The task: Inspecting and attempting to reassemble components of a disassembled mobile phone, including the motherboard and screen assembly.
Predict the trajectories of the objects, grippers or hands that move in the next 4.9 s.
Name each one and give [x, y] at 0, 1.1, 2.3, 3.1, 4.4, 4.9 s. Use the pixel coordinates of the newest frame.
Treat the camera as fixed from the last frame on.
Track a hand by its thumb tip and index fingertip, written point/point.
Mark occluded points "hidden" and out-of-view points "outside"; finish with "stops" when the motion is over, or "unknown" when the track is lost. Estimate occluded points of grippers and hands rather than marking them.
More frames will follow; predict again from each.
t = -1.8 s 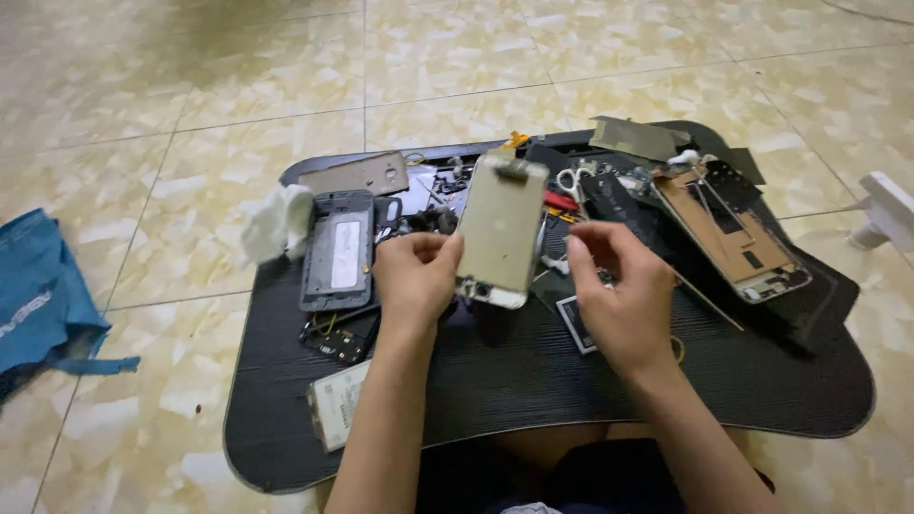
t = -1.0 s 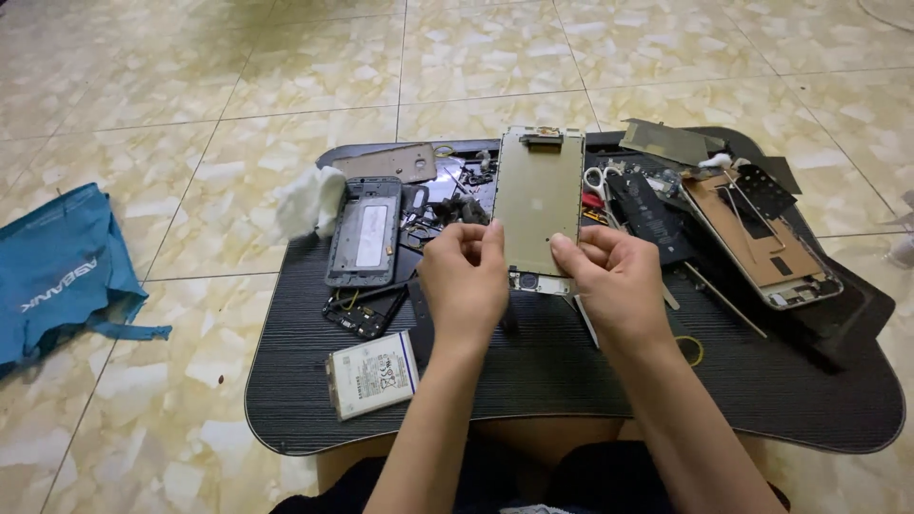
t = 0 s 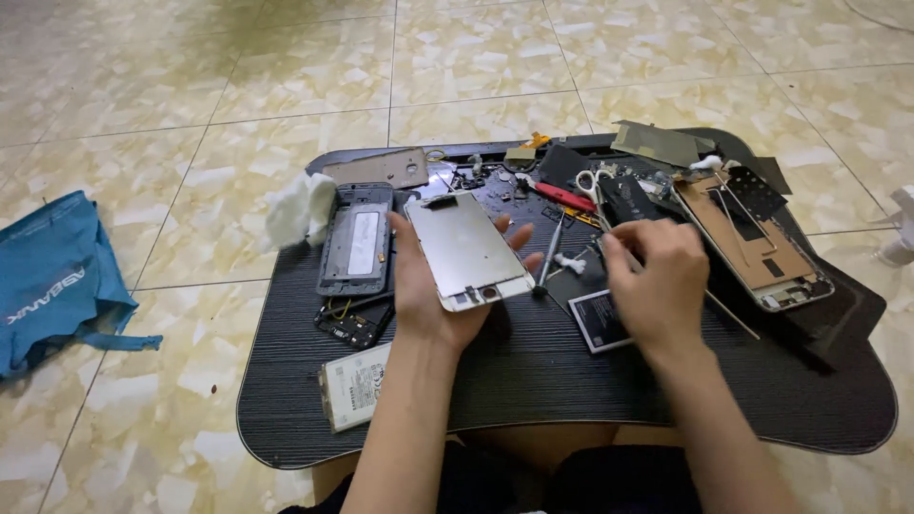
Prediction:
white-framed phone screen assembly: [466, 251] [435, 257] [439, 257] [446, 262] [484, 306] [484, 306]
olive reflective backing sheet: [464, 246] [437, 240] [441, 246] [487, 211] [547, 213] [478, 226]
thin metal tweezers: [606, 228] [514, 304] [506, 306] [557, 302] [621, 242] [605, 270]
left hand: [378, 209]/[470, 197] [356, 209]/[441, 205] [369, 221]/[459, 216] [383, 221]/[469, 212] [425, 235]/[385, 214] [454, 224]/[448, 245]
right hand: [605, 240]/[614, 237] [492, 313]/[487, 291] [490, 309]/[482, 300] [551, 261]/[553, 249] [624, 247]/[616, 250] [600, 257]/[602, 251]

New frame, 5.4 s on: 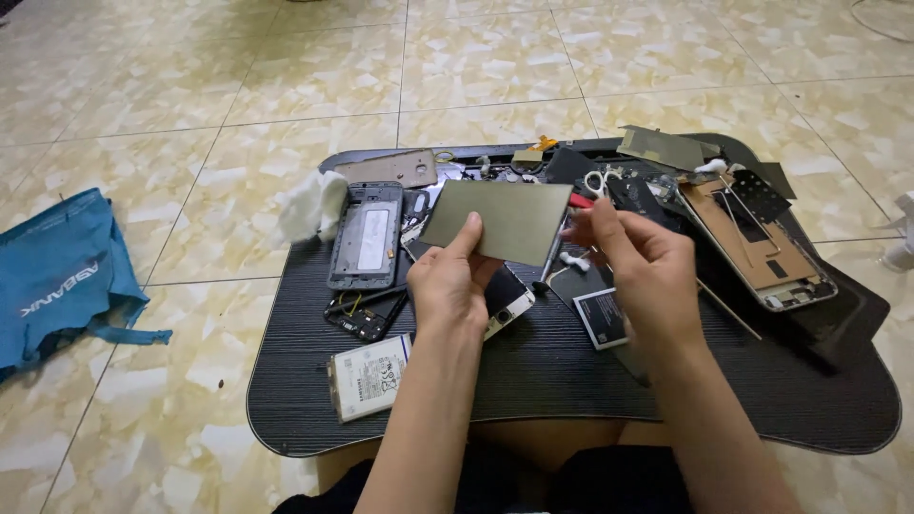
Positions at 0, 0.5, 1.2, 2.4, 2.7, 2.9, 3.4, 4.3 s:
olive reflective backing sheet: [498, 221] [514, 231] [515, 218] [519, 244] [435, 260] [373, 259] [450, 272] [515, 284]
small white cotton wad: [574, 261] hidden hidden hidden hidden [562, 257] [564, 243] [525, 218]
left hand: [468, 216]/[461, 243] [486, 226]/[480, 246] [495, 207]/[487, 228] [440, 224]/[526, 228] [358, 232]/[449, 199] [285, 229]/[387, 208] [376, 209]/[472, 215] [471, 221]/[527, 237]
right hand: [595, 197]/[570, 214] [585, 224]/[574, 218] [604, 207]/[580, 205] [576, 248]/[566, 248] [523, 262]/[514, 265] [569, 263]/[573, 255] [566, 248]/[573, 247] [529, 224]/[529, 225]

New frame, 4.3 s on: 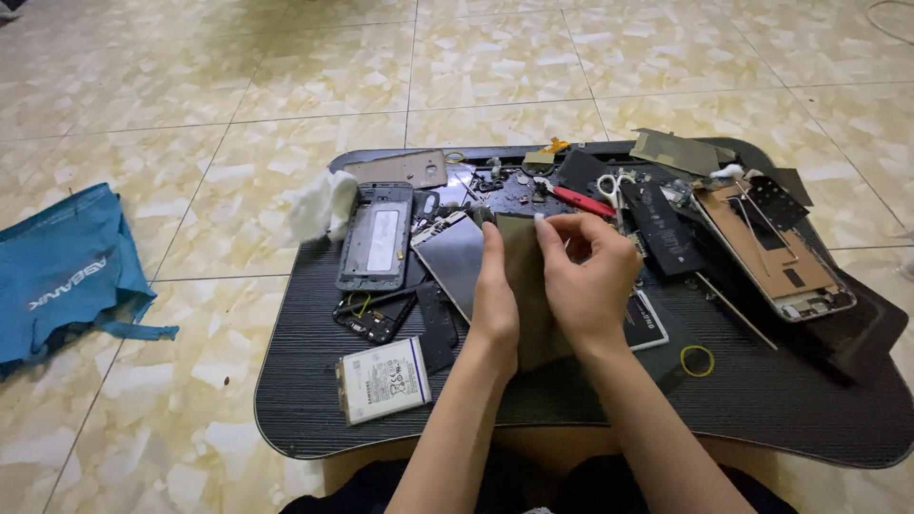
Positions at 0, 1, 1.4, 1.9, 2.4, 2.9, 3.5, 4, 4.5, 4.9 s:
olive reflective backing sheet: [527, 286] [512, 301] [508, 313] [525, 310] [540, 331] [537, 334] [535, 319] [535, 317] [531, 326] [537, 327]
small white cotton wad: [538, 218] [514, 265] [505, 316] [529, 284] [546, 303] [552, 326] [527, 345] [524, 351] [553, 338] [518, 372]
left hand: [484, 221]/[539, 238] [460, 248]/[522, 253] [453, 250]/[535, 249] [476, 248]/[536, 257] [484, 264]/[550, 286] [484, 264]/[556, 273] [482, 266]/[577, 275] [480, 263]/[579, 273] [471, 261]/[575, 270] [493, 270]/[586, 283]
right hand: [542, 225]/[542, 226] [519, 270]/[519, 273] [511, 323]/[513, 326] [535, 289]/[532, 291] [549, 310]/[554, 311] [550, 336]/[555, 338] [534, 347]/[538, 354] [529, 356]/[530, 362] [556, 344]/[557, 352] [526, 379]/[529, 381]

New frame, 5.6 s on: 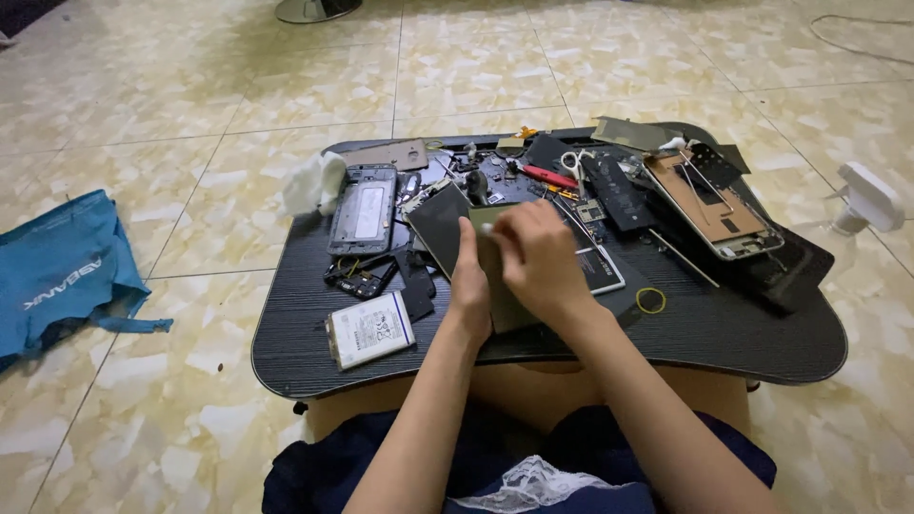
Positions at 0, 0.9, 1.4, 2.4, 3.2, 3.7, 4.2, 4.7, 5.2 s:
olive reflective backing sheet: [500, 274] [505, 297] [515, 271] [510, 260] [509, 268] [510, 257] [500, 251] [495, 254] [507, 227]
small white cotton wad: [487, 228] [470, 218] [527, 206] [514, 295] [535, 284] [496, 303] [570, 263] [559, 259] [578, 248]
left hand: [460, 218]/[505, 228] [467, 211]/[505, 219] [463, 219]/[510, 230] [457, 208]/[547, 224] [459, 214]/[545, 225] [456, 212]/[539, 222] [429, 211]/[507, 195] [427, 227]/[495, 195] [420, 216]/[494, 209]
right hand: [494, 235]/[493, 237] [476, 226]/[476, 227] [533, 215]/[533, 213] [516, 304]/[518, 303] [539, 291]/[539, 293] [499, 312]/[501, 313] [570, 274]/[570, 270] [568, 252]/[558, 251] [574, 256]/[575, 255]

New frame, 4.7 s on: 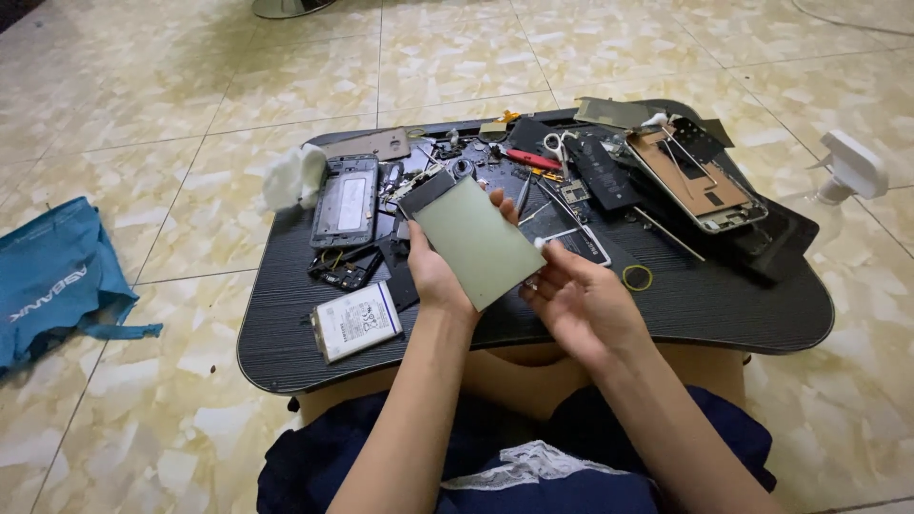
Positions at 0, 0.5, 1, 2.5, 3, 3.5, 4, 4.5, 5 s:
olive reflective backing sheet: [478, 243] [486, 214] [481, 243] [485, 238] [480, 236] [478, 236] [507, 245] [533, 263] [520, 251]
small white cotton wad: [540, 244] [558, 232] [502, 255] [485, 265] [489, 261] [493, 268] [510, 251] [538, 238] [527, 252]
left hand: [409, 219]/[475, 183] [401, 208]/[476, 197] [429, 176]/[470, 211] [425, 201]/[499, 204] [429, 196]/[493, 198] [430, 194]/[488, 195] [470, 187]/[525, 212] [506, 185]/[561, 220] [489, 182]/[536, 217]
right hand: [549, 236]/[539, 236] [553, 240]/[555, 238] [503, 261]/[507, 267] [488, 278]/[488, 276] [491, 263]/[495, 265] [491, 267]/[495, 273] [510, 251]/[516, 258] [539, 238]/[541, 247] [528, 254]/[534, 259]

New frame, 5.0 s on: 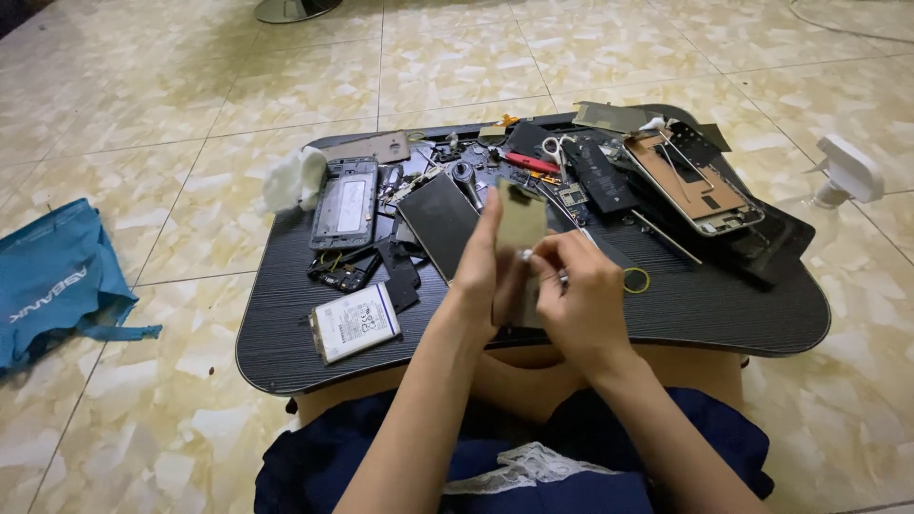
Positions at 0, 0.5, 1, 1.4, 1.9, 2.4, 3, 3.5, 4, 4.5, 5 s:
olive reflective backing sheet: [520, 253] [523, 253] [529, 266] [529, 283] [530, 278] [527, 282] [524, 279] [525, 280] [527, 265] [521, 276] [518, 269]
small white cotton wad: [527, 254] [531, 252] [526, 252] [546, 238] [541, 238] [529, 219] [530, 223] [525, 231] [549, 232] [520, 212] [510, 212]
left hand: [489, 184]/[535, 219] [495, 182]/[537, 222] [513, 199]/[542, 247] [532, 196]/[554, 249] [518, 208]/[553, 248] [516, 207]/[541, 245] [512, 200]/[539, 231] [517, 205]/[543, 245] [500, 196]/[550, 224] [510, 198]/[549, 216] [502, 200]/[545, 210]
right hand: [528, 255]/[534, 261] [532, 252]/[536, 258] [526, 249]/[528, 259] [548, 237]/[551, 244] [539, 240]/[543, 244] [530, 222]/[534, 227] [531, 226]/[533, 230] [523, 234]/[524, 239] [548, 234]/[550, 238] [540, 234]/[522, 217] [534, 229]/[509, 211]

